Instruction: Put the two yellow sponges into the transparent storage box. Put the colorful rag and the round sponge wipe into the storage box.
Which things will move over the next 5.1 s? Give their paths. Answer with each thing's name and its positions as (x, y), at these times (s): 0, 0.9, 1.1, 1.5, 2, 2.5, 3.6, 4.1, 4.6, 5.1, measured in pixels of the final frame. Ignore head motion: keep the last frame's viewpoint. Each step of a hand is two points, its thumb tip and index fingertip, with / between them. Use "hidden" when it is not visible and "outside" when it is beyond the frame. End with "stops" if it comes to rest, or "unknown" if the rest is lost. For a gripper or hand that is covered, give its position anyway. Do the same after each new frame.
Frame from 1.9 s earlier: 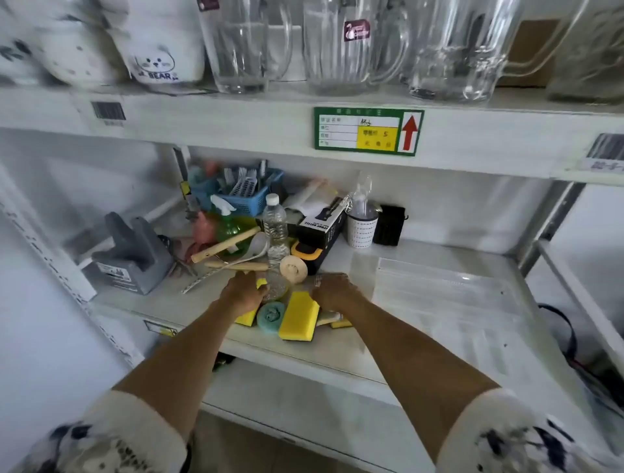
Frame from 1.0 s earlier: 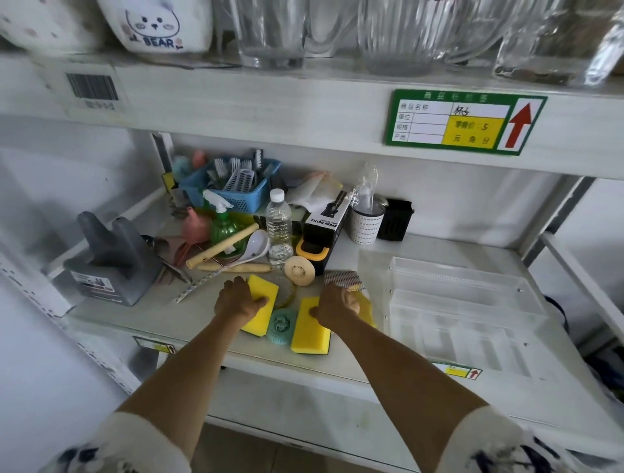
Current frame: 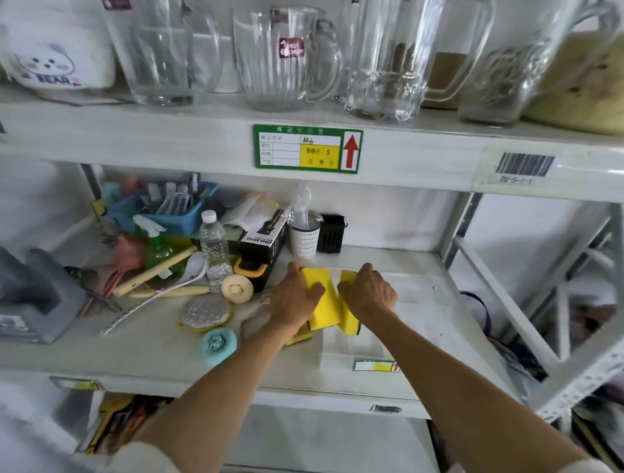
yellow sponge with green scouring side: (320, 297) (327, 313) (325, 312) (333, 326) (332, 333) (331, 336) hidden hidden (331, 340) (331, 340)
yellow sponge with green scouring side: (349, 302) (353, 308) (351, 316) (353, 325) (350, 332) (346, 337) hidden hidden (345, 345) (345, 345)
round silver and yellow sponge wipe: (206, 312) (206, 312) (206, 312) (206, 312) (206, 312) (206, 312) (206, 312) (207, 307) (208, 307) (198, 301)
rainbow striped rag: (279, 294) (279, 294) (279, 294) (279, 294) (279, 294) (279, 294) (279, 294) (275, 292) (276, 284) (267, 311)
left hand: (318, 282)/(301, 272) (332, 311)/(313, 304) (334, 316)/(314, 314) (339, 330)/(322, 331) (337, 334)/(327, 323) (336, 332)/(325, 322) (196, 314)/(191, 303) (210, 309)/(196, 299) (212, 309)/(190, 302) (203, 300)/(187, 283)
right hand: (345, 281)/(363, 278) (348, 307)/(366, 308) (342, 318)/(363, 321) (343, 327)/(363, 327) (343, 334)/(359, 330) (358, 323)/(360, 323) (284, 290)/(291, 279) (282, 290)/(291, 283) (288, 284)/(292, 279) (268, 295)/(265, 290)

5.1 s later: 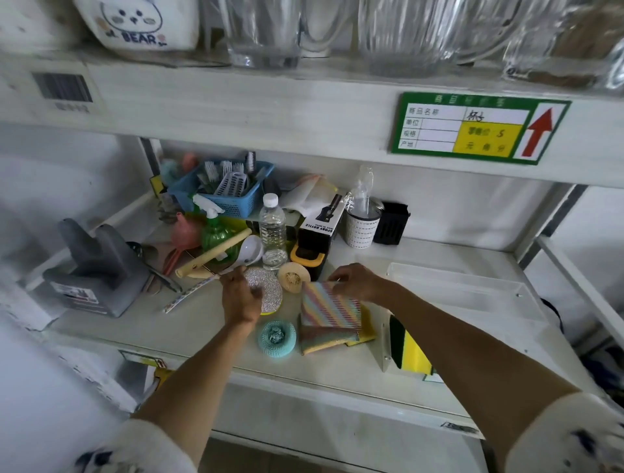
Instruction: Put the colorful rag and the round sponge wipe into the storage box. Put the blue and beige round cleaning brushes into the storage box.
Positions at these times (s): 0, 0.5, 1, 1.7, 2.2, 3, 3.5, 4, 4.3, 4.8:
round silver and yellow sponge wipe: (261, 291) (270, 299) (278, 292) (385, 264) (421, 274) (420, 279) (414, 281) (419, 278) stops
rainbow striped rag: (330, 306) (326, 318) (335, 295) (452, 265) (490, 281) (487, 292) (493, 294) stops
muted striped rag with tan edge: (328, 337) (328, 337) (335, 315) (446, 279) (480, 291) (485, 275) (494, 275) stops
left hand: (262, 288)/(246, 268) (270, 298)/(255, 276) (275, 289)/(260, 268) (378, 259)/(371, 237) (416, 263)/(412, 245) (413, 274)/(417, 245) (367, 270)/(369, 258) (280, 305)/(270, 289) (283, 322)/(262, 306) (285, 340)/(267, 315)
right hand: (331, 289)/(326, 283) (326, 322)/(334, 296) (333, 303)/(347, 281) (459, 266)/(460, 260) (502, 282)/(498, 270) (513, 292)/(515, 279) (413, 267)/(407, 258) (360, 302)/(360, 289) (355, 310)/(358, 293) (305, 285)/(301, 263)

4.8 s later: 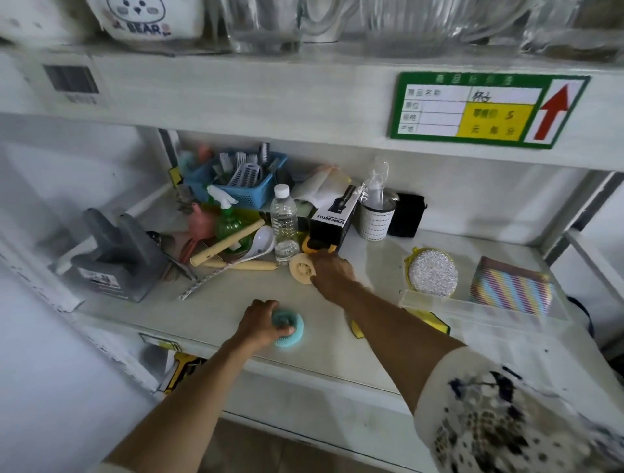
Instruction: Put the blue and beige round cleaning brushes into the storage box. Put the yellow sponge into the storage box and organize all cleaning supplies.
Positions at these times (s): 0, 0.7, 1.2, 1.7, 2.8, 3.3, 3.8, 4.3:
blue round cleaning brush: (286, 328) (290, 326) (342, 278) (470, 299) (448, 337) stops
beige round cleaning brush: (303, 268) (307, 280) (376, 256) hidden (507, 355) stops
wavy dark yellow sponge: (357, 326) (357, 326) (357, 326) (357, 326) (357, 326) (357, 326) (363, 314) (362, 282)
left hand: (294, 329)/(277, 305) (298, 327)/(281, 305) (348, 273)/(334, 265) (478, 296)/(472, 275) (473, 298)/(464, 299) (347, 289)/(343, 287) (350, 310)/(344, 306) (350, 286)/(348, 275)
right hand: (315, 276)/(311, 254) (317, 278)/(311, 258) (376, 259)/(385, 247) (506, 296)/(515, 292) (493, 304)/(499, 297) (377, 285)/(380, 273) (367, 309)/(370, 299) (376, 267)/(384, 268)

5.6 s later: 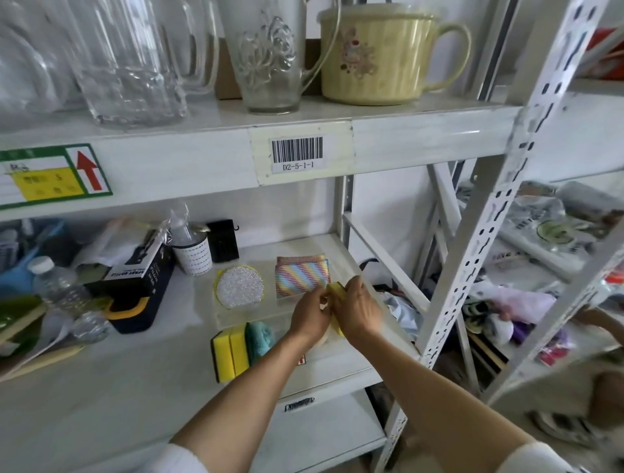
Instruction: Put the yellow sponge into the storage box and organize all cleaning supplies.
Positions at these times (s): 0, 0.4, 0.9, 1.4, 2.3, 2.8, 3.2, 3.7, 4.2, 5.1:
yellow sponge with green scouring side: (222, 356) (222, 356) (222, 356) (222, 356) (223, 346) (225, 345) (223, 345) (222, 339) stops
yellow sponge with green scouring side: (240, 350) (240, 350) (240, 350) (240, 350) (235, 345) (236, 344) (237, 343) (236, 333) stops
wavy dark yellow sponge: (337, 304) (336, 309) (353, 309) stops
left hand: (329, 305)/(335, 294) (317, 311)/(317, 298) (287, 293)/(291, 285) (213, 321)/(208, 313) (220, 326)/(219, 333) (226, 326)/(222, 334) (224, 318)/(214, 311) (270, 315)/(272, 307) (259, 324)/(255, 314) (263, 330)/(258, 317)
right hand: (335, 292)/(349, 289) (335, 296)/(348, 292) (308, 281)/(310, 275) (239, 324)/(248, 312) (241, 322)/(245, 325) (249, 317)/(251, 322) (253, 303)/(258, 308) (311, 308)/(309, 299) (314, 319)/(320, 299) (315, 313)/(320, 293)

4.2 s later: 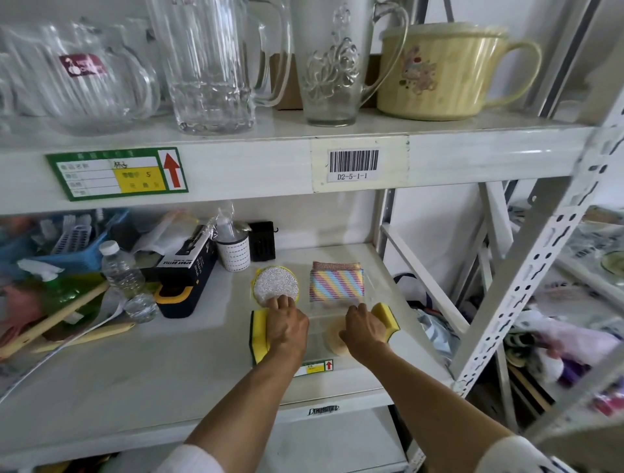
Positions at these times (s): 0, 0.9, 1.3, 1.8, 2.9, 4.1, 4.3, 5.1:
wavy dark yellow sponge: (385, 321) (385, 321) (385, 321) (375, 328) (376, 320) stops
left hand: (291, 325)/(288, 315) (294, 331)/(291, 318) (310, 315)/(308, 309) (368, 318)/(369, 311) (329, 284)/(332, 281) (255, 288)/(257, 277) (257, 286)/(257, 276) (315, 281)/(317, 254)
right hand: (345, 327)/(352, 308) (347, 321)/(352, 301) (342, 313)/(354, 300) (384, 303)/(392, 307) (337, 280)/(341, 275) (295, 282)/(292, 269) (295, 283)/(293, 269) (363, 277)/(364, 273)

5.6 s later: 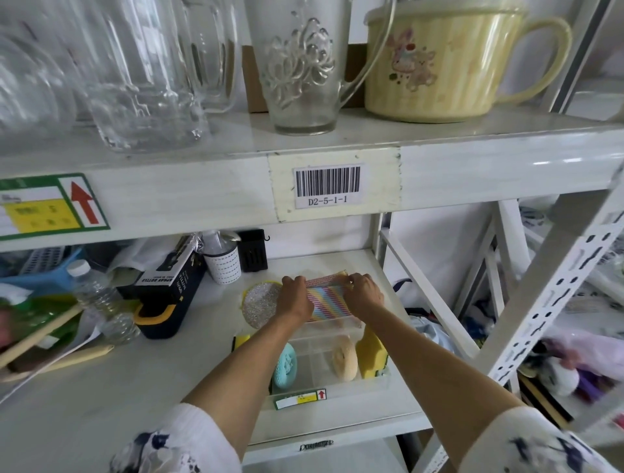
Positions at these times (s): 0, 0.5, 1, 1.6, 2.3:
left hand: (302, 297)/(302, 283) (300, 296)/(307, 287) (299, 296)/(304, 285) (219, 299)/(221, 300) (234, 337)/(240, 357)
right hand: (349, 290)/(349, 279) (348, 288)/(350, 279) (347, 287)/(353, 275) (386, 312)/(388, 312) (377, 323)/(379, 323)

